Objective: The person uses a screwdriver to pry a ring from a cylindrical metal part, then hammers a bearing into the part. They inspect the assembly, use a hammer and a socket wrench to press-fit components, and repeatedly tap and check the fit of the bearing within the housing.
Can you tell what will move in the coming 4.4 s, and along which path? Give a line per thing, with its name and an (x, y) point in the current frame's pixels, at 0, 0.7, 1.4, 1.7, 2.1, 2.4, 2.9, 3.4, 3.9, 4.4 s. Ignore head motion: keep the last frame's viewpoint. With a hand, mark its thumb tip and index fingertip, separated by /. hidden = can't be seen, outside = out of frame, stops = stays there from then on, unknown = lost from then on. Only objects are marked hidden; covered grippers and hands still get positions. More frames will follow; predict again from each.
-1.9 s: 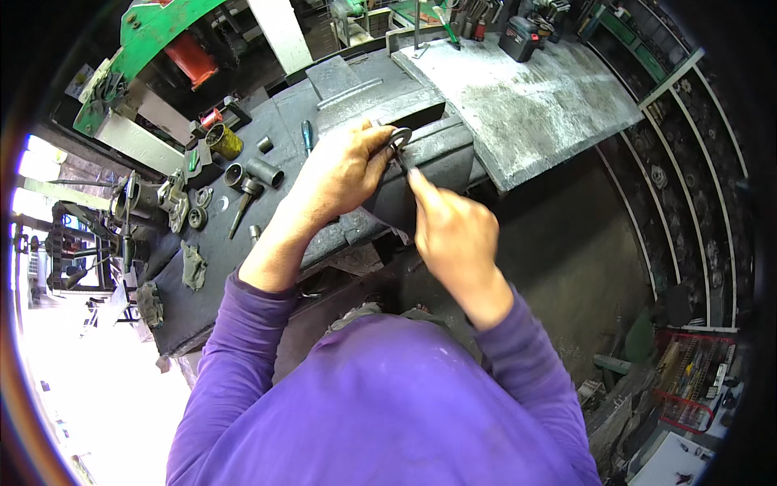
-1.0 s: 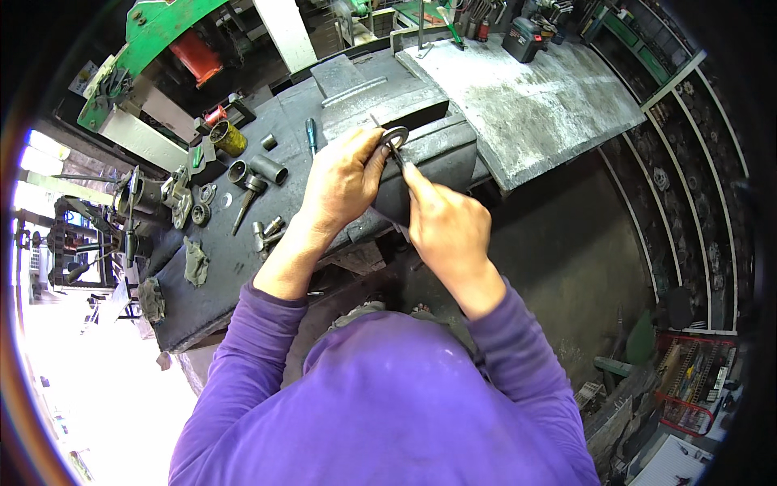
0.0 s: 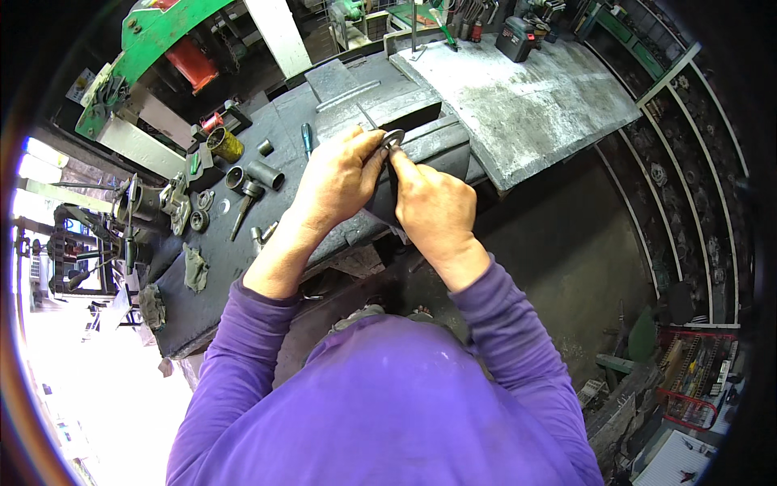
thin round metal file: (388, 143) (390, 140) (376, 142) (395, 167) (379, 146) (384, 148) (398, 169) (387, 137) (394, 139) (392, 142)
right hand: (409, 178)/(400, 159) (408, 177)/(401, 158) (390, 174)/(387, 161) (413, 199)/(410, 181) (405, 189)/(401, 169) (406, 185)/(400, 167) (416, 213)/(410, 183) (407, 175)/(402, 151) (408, 173)/(406, 162) (414, 178)/(409, 163)

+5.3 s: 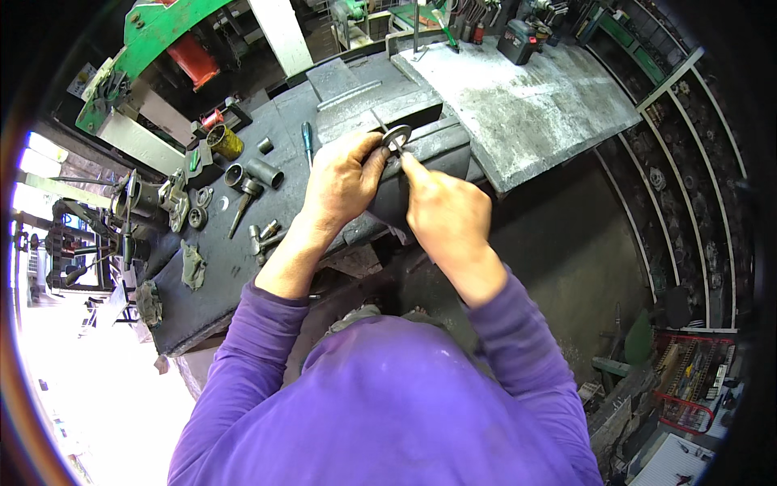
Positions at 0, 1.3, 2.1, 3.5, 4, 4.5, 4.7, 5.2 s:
thin round metal file: (397, 147) (396, 148) (399, 167) (396, 141) (401, 171) (395, 145) (411, 169) (401, 140)
right hand: (418, 187)/(410, 162) (420, 182)/(409, 161) (412, 198)/(407, 176) (410, 173)/(406, 162) (417, 201)/(409, 179) (419, 185)/(407, 157) (429, 199)/(419, 174) (419, 170)/(410, 151)

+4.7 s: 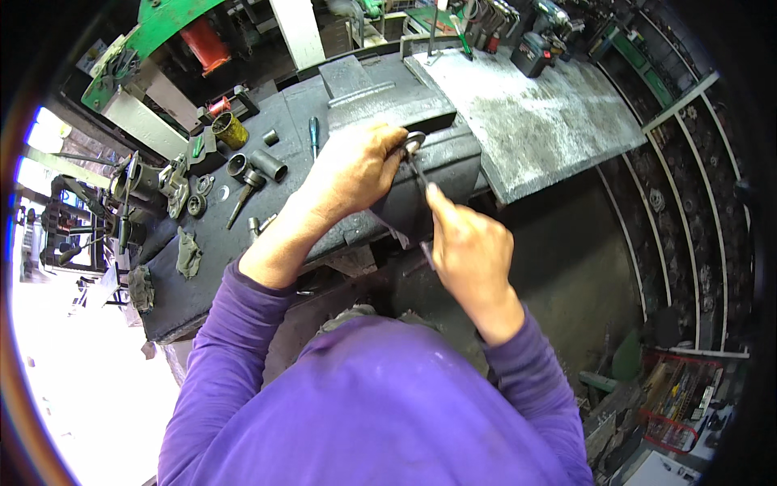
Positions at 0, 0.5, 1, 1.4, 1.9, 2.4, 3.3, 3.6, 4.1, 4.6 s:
thin round metal file: (420, 175) (412, 145) (403, 166) (405, 178) (401, 149) (410, 165) (420, 175) (422, 174) (413, 146) (409, 184)
left hand: (401, 152)/(402, 138) (403, 150)/(405, 138) (388, 162)/(388, 148) (389, 157)/(387, 143) (393, 153)/(391, 137) (399, 151)/(396, 137) (408, 148)/(405, 138) (409, 142)/(406, 132) (408, 151)/(406, 135) (391, 157)/(389, 142)
right hand: (435, 206)/(428, 181) (427, 177)/(420, 157) (422, 207)/(418, 186) (419, 213)/(415, 193) (418, 191)/(413, 168) (427, 205)/(421, 179) (429, 205)/(421, 175) (435, 205)/(428, 180) (423, 182)/(419, 168) (421, 212)/(413, 189)

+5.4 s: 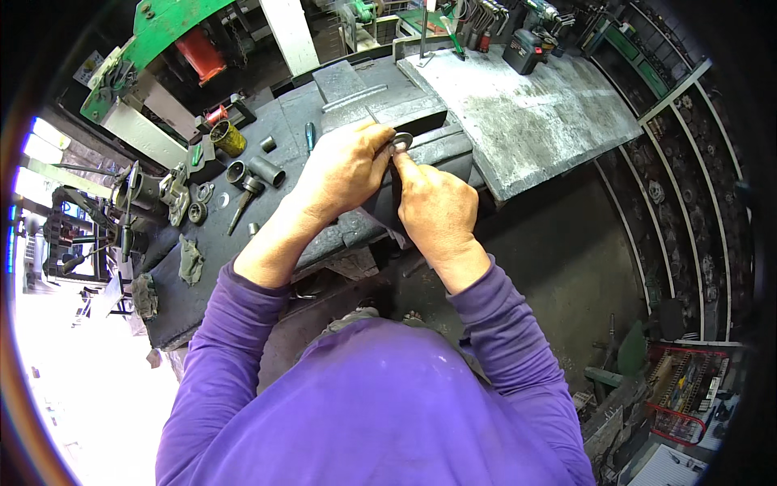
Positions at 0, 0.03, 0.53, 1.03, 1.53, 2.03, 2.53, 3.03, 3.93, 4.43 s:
flanged metal ring: (401, 142) (401, 142) (407, 136) (411, 134) (410, 130) (390, 142) (396, 138) (398, 137) (210, 280) (189, 254)
thin round metal file: (395, 148) (395, 149) (410, 164) (411, 146) (406, 138) (385, 151) (398, 166) (404, 149) (296, 175) (283, 172)
left hand: (390, 153)/(389, 140) (389, 153)/(388, 141) (401, 141)/(400, 131) (403, 140)/(400, 129) (407, 138)/(404, 127) (384, 150)/(383, 135) (390, 145)/(390, 130) (390, 143)/(388, 131) (194, 277)/(210, 276) (171, 255)/(190, 238)
right hand: (416, 197)/(409, 171) (416, 193)/(408, 167) (428, 198)/(416, 169) (431, 186)/(417, 157) (420, 174)/(415, 159) (403, 188)/(397, 165) (414, 199)/(406, 171) (433, 180)/(414, 151) (321, 196)/(320, 180) (289, 225)/(286, 212)

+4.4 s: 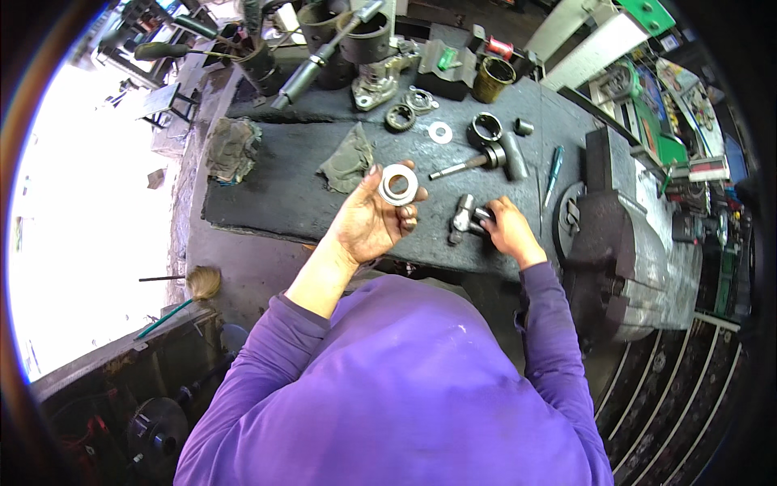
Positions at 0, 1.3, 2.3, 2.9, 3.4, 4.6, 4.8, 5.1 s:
flanged metal ring: (398, 185) (447, 182) (494, 175) (482, 145) (476, 151) (459, 156) (457, 155) (479, 157)
short stepped steel sleeve: (483, 215) (471, 178) (494, 171) (493, 143) hidden (464, 169) (460, 168) (483, 173)
ball-peen hammer: (476, 227) (476, 227) (476, 227) (476, 227) (476, 227) (481, 233) (479, 231) (549, 249)
left hand: (367, 164)/(408, 164) (449, 210)/(442, 161) (505, 216)/(492, 146) (468, 115)/(476, 131) (493, 158)/(473, 137) (469, 174)/(468, 166) (463, 171)/(466, 166) (476, 171)/(480, 175)
right hand: (485, 221)/(487, 205) (462, 205)/(466, 165) (518, 170)/(498, 159) (493, 121)/(502, 133) (466, 135)/(463, 144) (488, 246)/(491, 228) (485, 238)/(489, 224) (544, 257)/(536, 262)

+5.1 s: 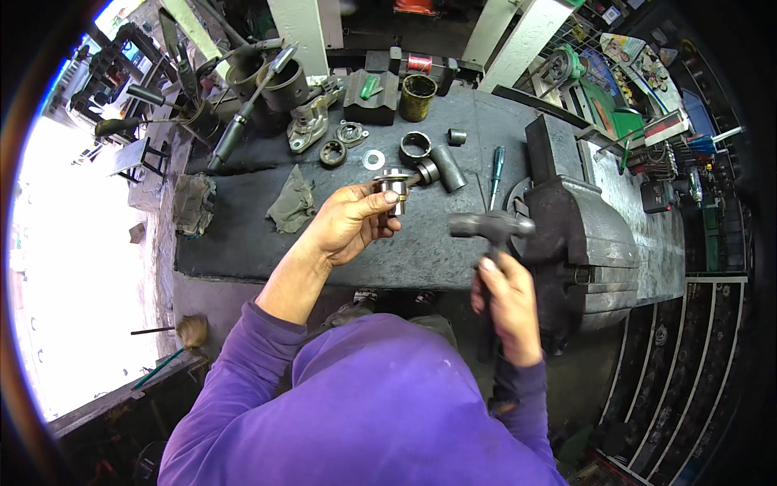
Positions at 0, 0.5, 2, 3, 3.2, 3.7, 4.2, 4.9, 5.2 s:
flanged metal ring: (392, 179) (546, 160) (487, 203) (606, 277) (604, 274) stops
short stepped steel sleeve: (393, 193) (548, 159) (476, 194) (616, 272) stops
ball-peen hammer: (493, 253) (685, 260) (493, 279) (516, 284) (516, 284) (497, 271) (475, 251) (676, 307) (672, 301)
left hand: (390, 193)/(398, 195) (543, 177)/(539, 151) (478, 209)/(475, 180) (599, 268)/(633, 250) (580, 265)/(620, 223) (429, 344)/(433, 322) (424, 262)/(430, 227) (590, 278)/(605, 251) (593, 282)/(607, 259)
right hand: (481, 262)/(475, 269) (677, 260)/(667, 251) (469, 276)/(470, 264) (497, 358)/(499, 351) (494, 368)/(495, 360) (461, 257)/(471, 244) (444, 242)/(450, 232) (657, 297)/(657, 295) (650, 289)/(651, 292)

